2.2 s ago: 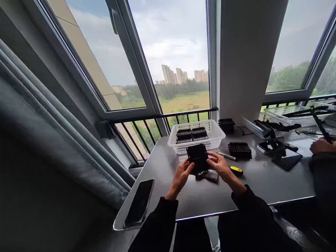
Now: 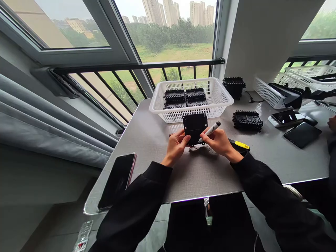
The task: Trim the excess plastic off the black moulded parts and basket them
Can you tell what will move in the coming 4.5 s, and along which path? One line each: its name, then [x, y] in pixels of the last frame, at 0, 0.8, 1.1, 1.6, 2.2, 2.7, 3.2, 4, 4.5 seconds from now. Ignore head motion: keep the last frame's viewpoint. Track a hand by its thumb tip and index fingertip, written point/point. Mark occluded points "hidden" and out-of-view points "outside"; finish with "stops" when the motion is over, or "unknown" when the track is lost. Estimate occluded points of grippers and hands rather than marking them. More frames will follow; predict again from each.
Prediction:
black moulded plastic part: [195, 129] [194, 130] [198, 132] [198, 133] [183, 122] [185, 117] [167, 65] [169, 93] [159, 68]
white marker pen: [210, 132] hidden hidden hidden [224, 96] hidden hidden hidden hidden
left hand: [193, 136]/[192, 130] [192, 136]/[193, 132] [195, 137]/[195, 132] [195, 138]/[195, 132] [177, 130]/[178, 133] [177, 126]/[178, 135] [164, 84]/[162, 86] [166, 105]/[166, 105] [168, 105]/[169, 99]
right hand: [201, 136]/[203, 140] [203, 136]/[203, 135] [208, 130]/[204, 124] [212, 128]/[208, 119] [220, 134]/[212, 129] [218, 131]/[212, 126] [181, 90]/[186, 93] [178, 104]/[181, 105] [181, 105]/[179, 103]

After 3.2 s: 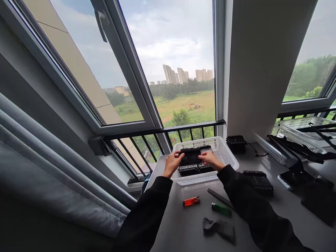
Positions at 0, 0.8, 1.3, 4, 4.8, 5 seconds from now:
black moulded plastic part: [191, 157] [190, 165] [188, 168] stops
smartphone with pink lock screen: [294, 178] [294, 178] [294, 178] [253, 248] [252, 250] [252, 251]
left hand: [184, 155]/[182, 153] [184, 167]/[184, 166] [188, 177]/[189, 169] outside/[232, 221] outside/[229, 223] outside/[230, 222]
right hand: [197, 158]/[201, 161] [193, 163]/[196, 163] [199, 176]/[196, 172] unknown

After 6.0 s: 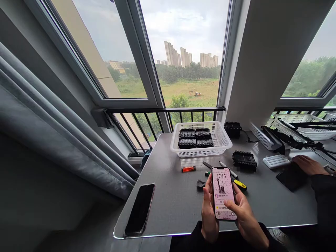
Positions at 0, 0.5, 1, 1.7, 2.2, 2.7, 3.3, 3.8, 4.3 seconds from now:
right hand: [224, 199]/[224, 179] [222, 198]/[222, 178] [224, 193]/[223, 178] [227, 189]/[223, 179] [226, 194]/[223, 179] [226, 198]/[223, 179] [223, 190]/[220, 178] [228, 187]/[224, 179] [229, 186]/[224, 180]

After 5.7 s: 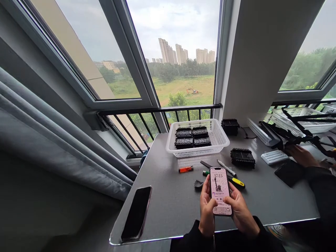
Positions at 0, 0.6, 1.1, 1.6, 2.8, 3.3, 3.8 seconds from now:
smartphone with pink lock screen: [220, 191] [225, 188] [227, 186] [227, 185] [270, 153] [277, 152] [277, 150]
left hand: [218, 199]/[210, 175] [231, 206]/[215, 177] [234, 210]/[218, 179] [236, 212]/[217, 180] [213, 196]/[211, 185] [209, 195]/[209, 186] [208, 195]/[204, 185]
right hand: [222, 197]/[222, 177] [226, 194]/[226, 175] [236, 182]/[229, 178] [237, 178]/[225, 176] outside/[334, 143] outside/[323, 140] [272, 155]/[277, 154]

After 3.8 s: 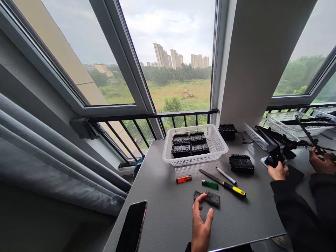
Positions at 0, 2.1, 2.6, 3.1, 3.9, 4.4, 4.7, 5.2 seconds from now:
black moulded plastic part: [242, 162] [242, 162] [242, 162] [242, 162] [242, 162] [240, 161] [243, 159] [206, 163]

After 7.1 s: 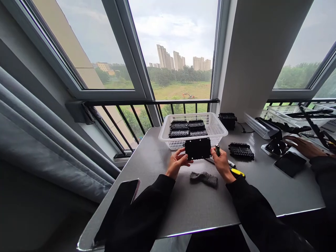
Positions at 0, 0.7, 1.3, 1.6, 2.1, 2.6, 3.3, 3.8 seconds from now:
black moulded plastic part: [198, 148] [197, 149] [199, 150] [201, 151] [203, 153] [207, 156] [206, 155] [204, 154]
green lighter: [217, 151] [211, 157] [205, 162] [202, 167] [203, 167] [203, 168] [206, 166] [210, 164]
left hand: [190, 155]/[188, 150] [190, 156]/[187, 149] [191, 157]/[189, 151] [193, 158]/[191, 152] [195, 160]/[193, 154] [197, 162]/[197, 157] [196, 162]/[195, 157] [194, 161]/[194, 155]

